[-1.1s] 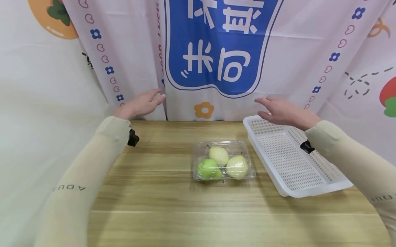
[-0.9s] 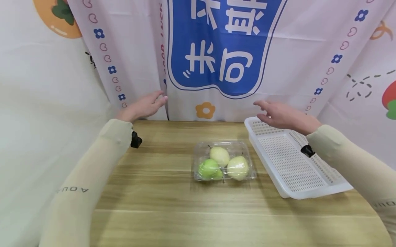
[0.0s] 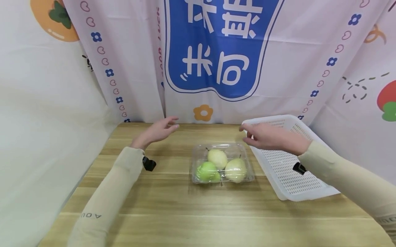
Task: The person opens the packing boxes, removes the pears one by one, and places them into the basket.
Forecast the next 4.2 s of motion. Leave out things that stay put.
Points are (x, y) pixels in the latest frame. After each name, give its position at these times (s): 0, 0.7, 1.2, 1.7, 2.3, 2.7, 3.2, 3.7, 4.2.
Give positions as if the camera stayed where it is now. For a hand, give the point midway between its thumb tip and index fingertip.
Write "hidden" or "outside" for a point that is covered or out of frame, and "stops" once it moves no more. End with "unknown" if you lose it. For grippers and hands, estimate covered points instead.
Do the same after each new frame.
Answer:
left hand: (174, 122) (180, 136) (183, 144) (187, 149) (188, 150) (189, 152) stops
right hand: (236, 137) (226, 162) (225, 175) stops

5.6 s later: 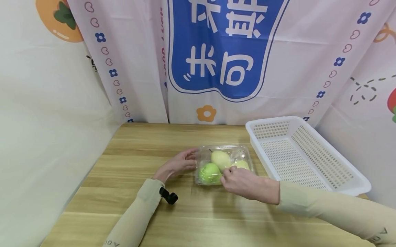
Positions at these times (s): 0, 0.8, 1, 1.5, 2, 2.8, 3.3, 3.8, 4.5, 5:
right hand: (226, 179) (227, 176) (226, 174) (225, 172) (224, 173) (223, 169) (223, 169) (222, 169) (222, 167) (222, 165)

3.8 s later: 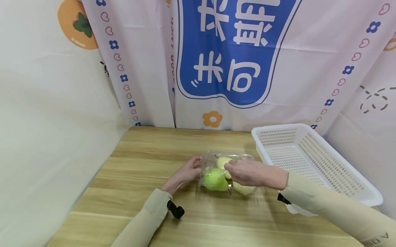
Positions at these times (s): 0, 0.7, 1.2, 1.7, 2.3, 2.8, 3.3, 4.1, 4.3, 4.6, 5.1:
clear plastic clamshell box: (228, 174) (229, 175) (230, 174) (225, 181) (224, 179) (226, 175) stops
right hand: (227, 173) (227, 172) (227, 170) (233, 153) (228, 135) (223, 124) (225, 122) (229, 123) (230, 127) (232, 126) (241, 129)

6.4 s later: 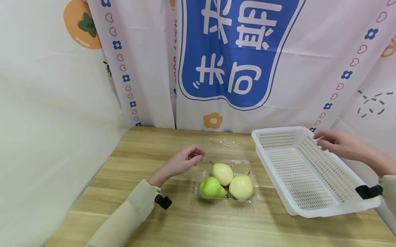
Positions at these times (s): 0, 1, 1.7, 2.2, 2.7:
left hand: (198, 156) (210, 176) (211, 183) (210, 187) (211, 187)

